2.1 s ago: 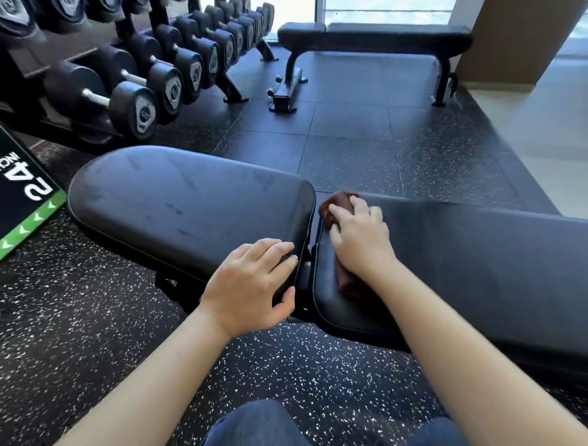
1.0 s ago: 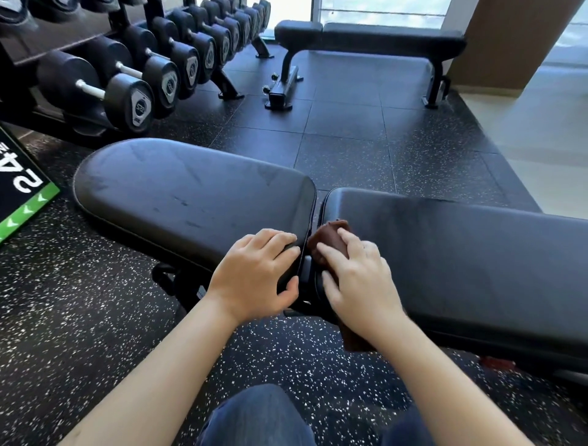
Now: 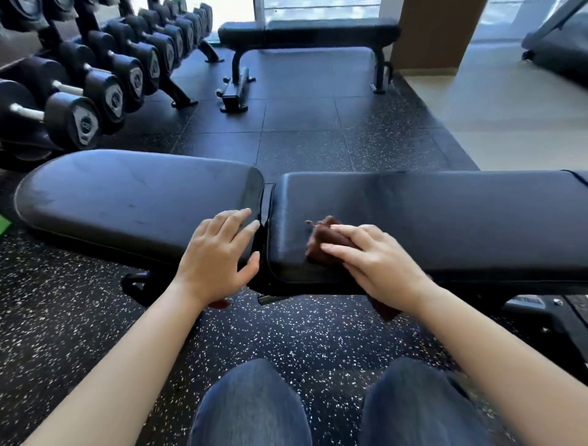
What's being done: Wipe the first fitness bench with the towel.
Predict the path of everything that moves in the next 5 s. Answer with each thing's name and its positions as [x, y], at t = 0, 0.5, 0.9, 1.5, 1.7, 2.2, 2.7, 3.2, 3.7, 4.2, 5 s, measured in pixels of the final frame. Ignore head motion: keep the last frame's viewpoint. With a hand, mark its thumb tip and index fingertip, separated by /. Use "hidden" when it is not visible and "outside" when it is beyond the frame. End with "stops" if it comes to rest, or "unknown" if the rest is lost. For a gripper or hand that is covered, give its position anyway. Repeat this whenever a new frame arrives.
brown towel: [338, 254] [509, 250] outside outside outside outside outside outside outside outside outside
left hand: [256, 253]/[252, 231] [471, 279]/[478, 246] outside outside outside outside outside outside outside outside [579, 284]/outside
right hand: [344, 260]/[325, 246] [512, 259]/[501, 237] outside outside outside outside outside outside outside outside outside

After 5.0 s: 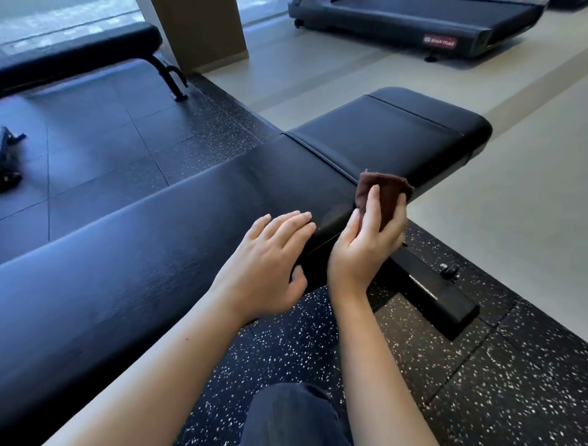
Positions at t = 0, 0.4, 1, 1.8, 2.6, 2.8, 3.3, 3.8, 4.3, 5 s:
brown towel: [377, 204] [356, 200] [327, 225] [220, 291] [156, 325] [69, 380] [38, 401] outside outside outside
left hand: [296, 268]/[306, 230] [256, 293]/[244, 251] [254, 295]/[245, 255] [157, 355]/[150, 306] [60, 426]/[63, 359] outside outside outside outside outside
right hand: [357, 207]/[370, 188] [343, 207]/[347, 188] [312, 230]/[318, 207] [206, 293]/[205, 270] [141, 325]/[142, 304] [46, 385]/[48, 358] [14, 403]/[22, 377] outside outside outside

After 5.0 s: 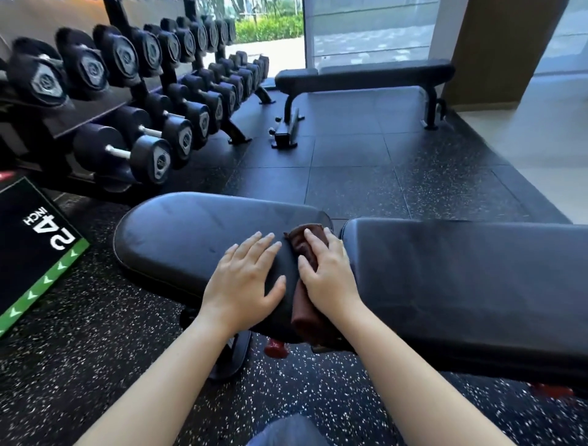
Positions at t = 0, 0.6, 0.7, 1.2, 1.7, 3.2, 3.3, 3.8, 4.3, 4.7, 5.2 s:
brown towel: [308, 274] [315, 257] [318, 240] [317, 237] [309, 272] [286, 230] [284, 229] [260, 222] [246, 241] [228, 261] [191, 255]
left hand: [286, 276]/[278, 241] [282, 275]/[275, 253] [282, 276]/[275, 254] [281, 274]/[277, 250] [278, 279]/[273, 249] [226, 266]/[237, 247] [225, 266]/[235, 246] [211, 262]/[217, 244] [180, 256]/[191, 238] [180, 257]/[191, 239] [154, 269]/[158, 243]
right hand: [298, 253]/[306, 225] [310, 233]/[318, 207] [315, 219]/[323, 196] [314, 214]/[319, 193] [303, 256]/[304, 226] [279, 209]/[282, 191] [274, 210]/[278, 191] [254, 202]/[258, 187] [233, 215]/[236, 195] [213, 253]/[210, 220] [179, 253]/[167, 225]

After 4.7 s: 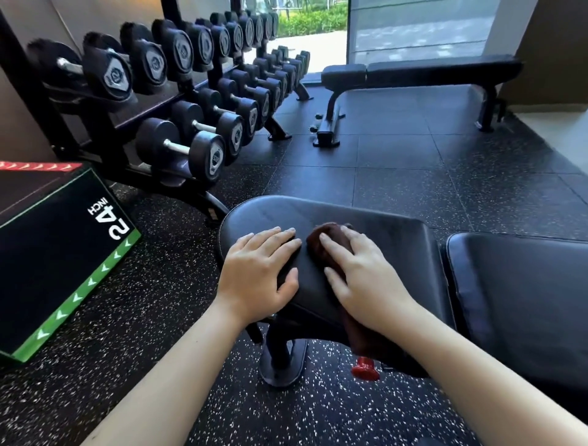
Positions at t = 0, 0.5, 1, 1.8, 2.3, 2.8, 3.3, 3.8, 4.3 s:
brown towel: [340, 276] [302, 267] [294, 249] [245, 248] [360, 308] [411, 347] [394, 324] [335, 299] [253, 270]
left hand: [295, 269]/[296, 249] [268, 281]/[263, 251] [267, 281]/[260, 249] [191, 331]/[191, 308] [280, 313]/[285, 291] [320, 316]/[320, 287] [314, 313]/[317, 280] [256, 286]/[261, 250] [197, 262]/[203, 231]
right hand: [323, 266]/[319, 230] [290, 264]/[276, 233] [276, 236]/[262, 209] [219, 225]/[206, 206] [367, 314]/[359, 284] [377, 382]/[396, 294] [367, 381]/[378, 321] [310, 352]/[319, 297] [238, 304]/[248, 258]

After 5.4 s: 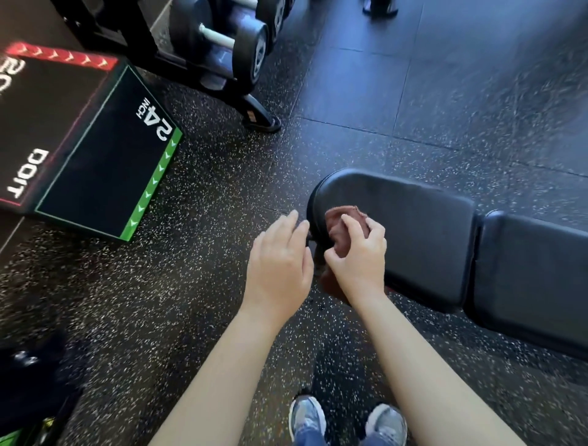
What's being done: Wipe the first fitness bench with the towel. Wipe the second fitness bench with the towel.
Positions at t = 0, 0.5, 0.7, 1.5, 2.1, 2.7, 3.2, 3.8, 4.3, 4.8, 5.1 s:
brown towel: [342, 241] [313, 246] [296, 136] outside outside outside outside [345, 105] [336, 174] [321, 188] [315, 197]
left hand: [302, 254]/[299, 227] [205, 301]/[196, 236] [180, 224]/[170, 150] outside outside outside outside [380, 149]/[378, 163] [369, 177]/[361, 201] stops
right hand: [330, 248]/[342, 216] [277, 252]/[305, 148] [251, 141]/[288, 18] outside outside outside outside [344, 116]/[332, 119] [333, 180]/[321, 182] [326, 200]/[318, 210] [325, 212]/[330, 219]

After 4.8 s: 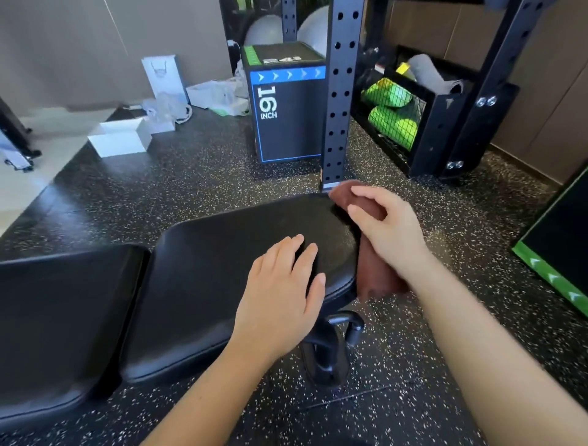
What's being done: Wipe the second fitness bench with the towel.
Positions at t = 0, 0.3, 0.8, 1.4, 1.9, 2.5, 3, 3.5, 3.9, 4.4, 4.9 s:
brown towel: [369, 241] [366, 216] [348, 198] [360, 270] [198, 346] [201, 338] [184, 322] [195, 321] [137, 345] [17, 409] [15, 399]
left hand: [318, 273]/[308, 250] [317, 273]/[308, 253] [317, 276]/[309, 252] [307, 275]/[311, 250] [103, 361]/[120, 325] [80, 389]/[111, 343] [74, 395]/[106, 354] [75, 394]/[107, 349] [76, 396]/[96, 343] outside outside
right hand: [348, 206]/[348, 187] [340, 196]/[329, 182] [318, 188]/[305, 186] [366, 249]/[381, 227] [177, 340]/[212, 315] [189, 342]/[198, 312] [179, 334]/[179, 308] [180, 322]/[189, 306] [126, 352]/[126, 334] [10, 391]/[25, 364] [7, 387]/[27, 371]

